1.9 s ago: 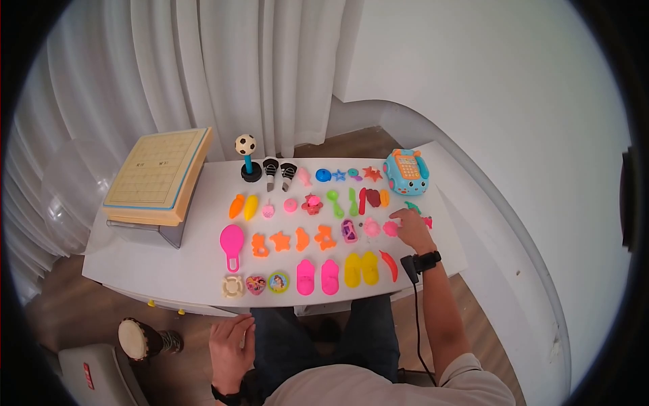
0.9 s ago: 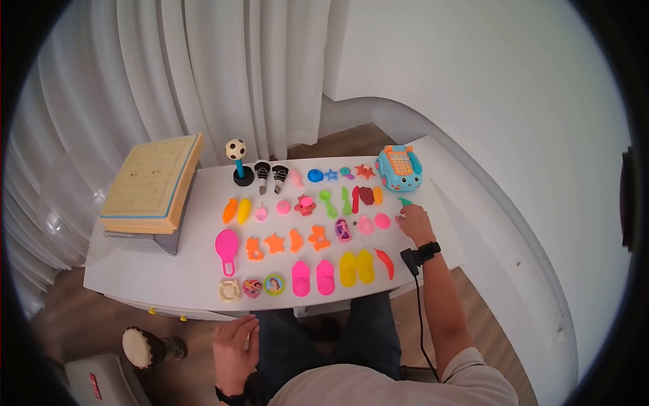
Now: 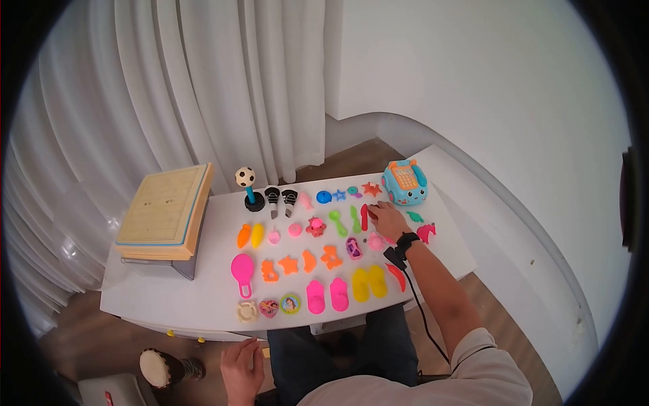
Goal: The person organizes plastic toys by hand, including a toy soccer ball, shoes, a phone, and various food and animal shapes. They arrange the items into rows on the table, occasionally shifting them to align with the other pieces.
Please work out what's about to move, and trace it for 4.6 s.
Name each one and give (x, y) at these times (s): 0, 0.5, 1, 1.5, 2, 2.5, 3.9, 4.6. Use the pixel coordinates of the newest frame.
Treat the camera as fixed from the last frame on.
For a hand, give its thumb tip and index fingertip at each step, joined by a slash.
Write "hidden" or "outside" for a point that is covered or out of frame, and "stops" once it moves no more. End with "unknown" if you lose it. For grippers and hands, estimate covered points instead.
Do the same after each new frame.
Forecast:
teal toy candy: (415, 216) (415, 216) (415, 216) (415, 213) (415, 211) (430, 207) (418, 216) (418, 216)
left hand: (257, 351)/(257, 345) (261, 347)/(261, 341) (260, 350)/(259, 343) (263, 350)/(263, 344) (265, 351)/(265, 345) (265, 351)/(265, 345) (307, 346)/(309, 336) (326, 352)/(331, 344)
right hand: (373, 220)/(369, 206) (376, 223)/(371, 210) (383, 223)/(374, 216) (406, 221)/(404, 214) (413, 218)/(417, 211) (427, 206)/(428, 202) (432, 222)/(428, 214) (442, 233)/(436, 226)

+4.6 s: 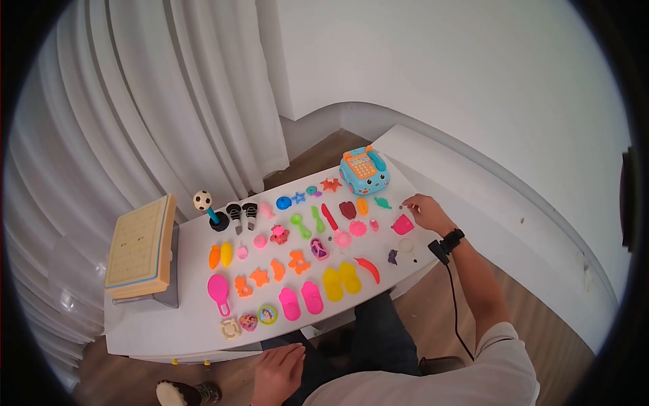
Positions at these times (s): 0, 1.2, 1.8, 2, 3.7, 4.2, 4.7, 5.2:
left hand: (303, 358)/(305, 350) (232, 347)/(225, 337) (200, 314)/(196, 308) (201, 315)/(199, 311) stops
right hand: (410, 215)/(402, 209) (432, 216)/(427, 218) (433, 215)/(429, 224) (432, 216)/(428, 225) unknown

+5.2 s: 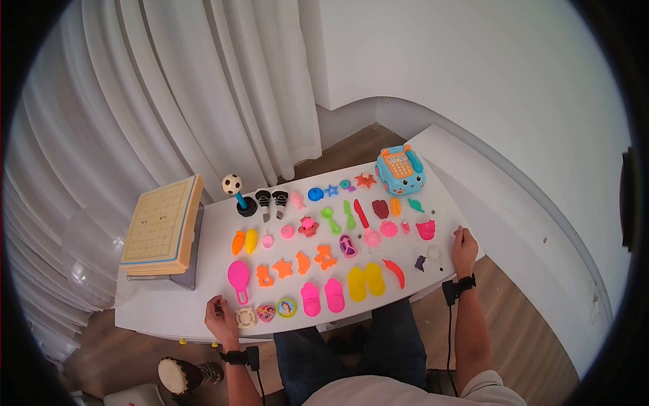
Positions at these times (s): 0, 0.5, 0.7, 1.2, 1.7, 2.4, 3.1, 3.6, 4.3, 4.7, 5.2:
magenta toy cup: (426, 229) (426, 229) (426, 229) (426, 229) (426, 229) (426, 229) (399, 222) (380, 220) stops
pink toy slipper: (310, 298) (310, 298) (310, 298) (310, 298) (310, 298) (328, 291) hidden hidden hidden hidden hidden
pink toy slipper: (334, 295) (334, 295) (334, 295) (334, 295) (334, 295) (342, 286) (351, 268) (352, 271) (352, 272) (352, 271) (371, 268)
yellow toy slipper: (357, 284) (357, 284) (357, 284) (357, 284) (357, 284) (359, 282) hidden hidden (366, 275) (366, 275) (385, 266)
yellow toy slipper: (374, 279) (374, 279) (374, 279) (374, 279) (374, 279) (373, 281) (373, 282) (371, 283) (398, 251) stops
cream toy ring: (245, 317) (245, 317) (245, 317) (245, 317) (245, 317) (280, 298) (316, 277) (315, 277) (315, 277) hidden hidden
pink heart-shaped picture toy: (266, 313) (266, 313) (266, 313) (266, 313) (266, 313) (318, 272) (330, 264) hidden hidden hidden hidden
dark purple keychain charm: (420, 263) (420, 263) (420, 263) (420, 263) (420, 263) (384, 261) (381, 262) (382, 262) hidden hidden (405, 234)
left hand: (222, 301)/(221, 297) (222, 301)/(221, 298) (222, 301)/(220, 298) (221, 301)/(220, 298) (251, 327)/(209, 303) (351, 303)/(306, 271) (374, 303)/(345, 267) (374, 301)/(345, 266) (366, 298)/(346, 268) (365, 295)/(340, 267) (377, 284)/(355, 260)
right hand: (461, 227)/(457, 236) (461, 227)/(457, 237) (461, 227)/(457, 237) (461, 227)/(457, 236) (447, 244)/(453, 234) (378, 257)/(392, 237) (390, 225)/(403, 208) (376, 263)/(391, 236) (401, 247)/(402, 225) (402, 211)/(405, 202) (400, 253)/(414, 236)

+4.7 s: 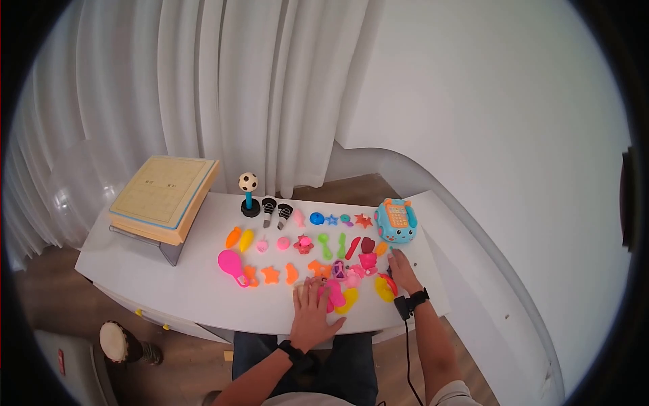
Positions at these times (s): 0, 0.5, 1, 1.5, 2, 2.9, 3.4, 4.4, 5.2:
orange toy carrot: (233, 238) (233, 238) (233, 238) (239, 233) (279, 259) hidden hidden hidden (320, 308)
yellow toy corn: (246, 240) (246, 240) (246, 240) (249, 241) (292, 261) (296, 286) (315, 283) stops
pink toy hand mirror: (231, 265) (231, 265) (231, 265) (245, 274) (319, 300) (342, 304) (342, 304) (329, 305) (352, 302)
pink flower-shaped toy: (304, 244) (304, 244) (304, 244) (304, 244) (305, 243) (305, 249) (311, 256) stops
pink toy slipper: (335, 294) (351, 297) (369, 292) hidden hidden hidden hidden hidden hidden
yellow toy slipper: (348, 300) (366, 296) hidden hidden hidden hidden hidden hidden hidden
left hand: (343, 318)/(328, 287) (355, 312)/(341, 285) (365, 307)/(360, 279) (258, 264)/(253, 236) (316, 276)/(302, 259) (310, 258)/(307, 241) (314, 258)/(308, 248) (311, 292)/(302, 263) (335, 319)/(316, 275)
right hand: (390, 256)/(393, 249) (379, 291)/(395, 279) (385, 287)/(398, 277) (371, 291)/(390, 274) (375, 291)/(389, 276) (369, 296)/(383, 279) (372, 295)/(384, 279) (318, 312)/(332, 285) (354, 279)/(359, 250)

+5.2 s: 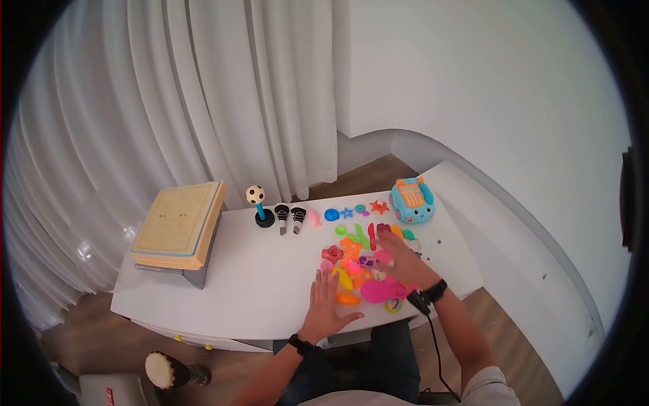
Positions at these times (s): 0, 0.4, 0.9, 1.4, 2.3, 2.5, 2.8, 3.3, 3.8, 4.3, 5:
black toy shoe: (282, 216) (282, 216) (282, 216) (282, 216) (305, 263) (307, 262) (307, 262) (307, 262) (307, 262) (326, 258) (332, 270)
black toy shoe: (298, 217) (298, 217) (298, 217) (295, 215) (317, 255) (329, 260) stops
blue toy starfish: (347, 212) (347, 212) (332, 234) hidden hidden hidden hidden hidden hidden hidden hidden
orange toy carrot: (348, 298) (348, 298) (348, 298) (348, 298) (348, 298) (348, 298) (348, 298) (363, 303) (379, 296) (382, 300) (382, 300)
yellow toy corn: (343, 278) (343, 278) (343, 278) (343, 278) (343, 278) (343, 278) (343, 278) (356, 281) (370, 280) (372, 293) (372, 293)
pink toy hand mirror: (379, 291) (379, 291) (379, 291) (379, 291) (379, 291) (379, 291) (379, 291) (384, 281) (393, 275) stops
left hand: (362, 314)/(336, 273) (362, 316)/(341, 274) (361, 313)/(338, 273) (360, 313)/(338, 272) (361, 311)/(324, 269) (360, 311)/(325, 269) (360, 310)/(329, 270) (375, 307)/(346, 274) (386, 299)/(358, 268) (341, 265)/(322, 245) (318, 261)/(296, 246)
right hand: (375, 269)/(375, 240) (354, 202)/(364, 191) (338, 236)/(329, 227) (292, 214)/(287, 195) (308, 260)/(307, 260) (320, 241)/(316, 238) (371, 281)/(374, 253) (391, 281)/(407, 258) (416, 271)/(430, 255) (422, 272)/(431, 260) (423, 273)/(430, 261)

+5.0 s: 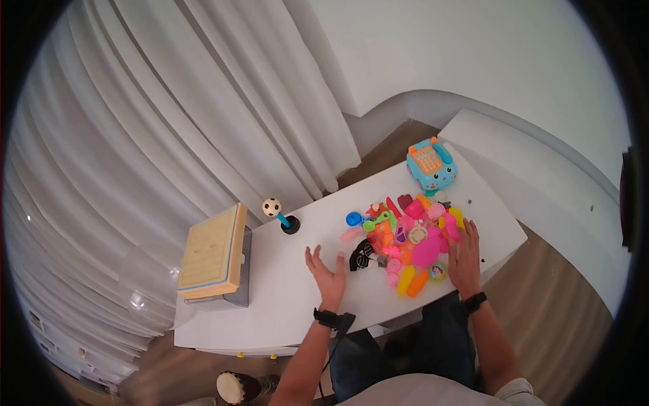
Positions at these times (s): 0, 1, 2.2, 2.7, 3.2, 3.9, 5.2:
toy soccer ball on stand: (279, 215) (280, 217) (332, 247) stops
left hand: (344, 255)/(319, 246) (295, 223)/(276, 218) (325, 298)/(309, 280) (330, 301)/(316, 287) stops
right hand: (453, 243)/(459, 227) (449, 255)/(452, 238) (451, 249)/(450, 237) (452, 245)/(453, 232) (449, 245)/(451, 230) (453, 243)/(456, 228) (457, 242)/(460, 231)

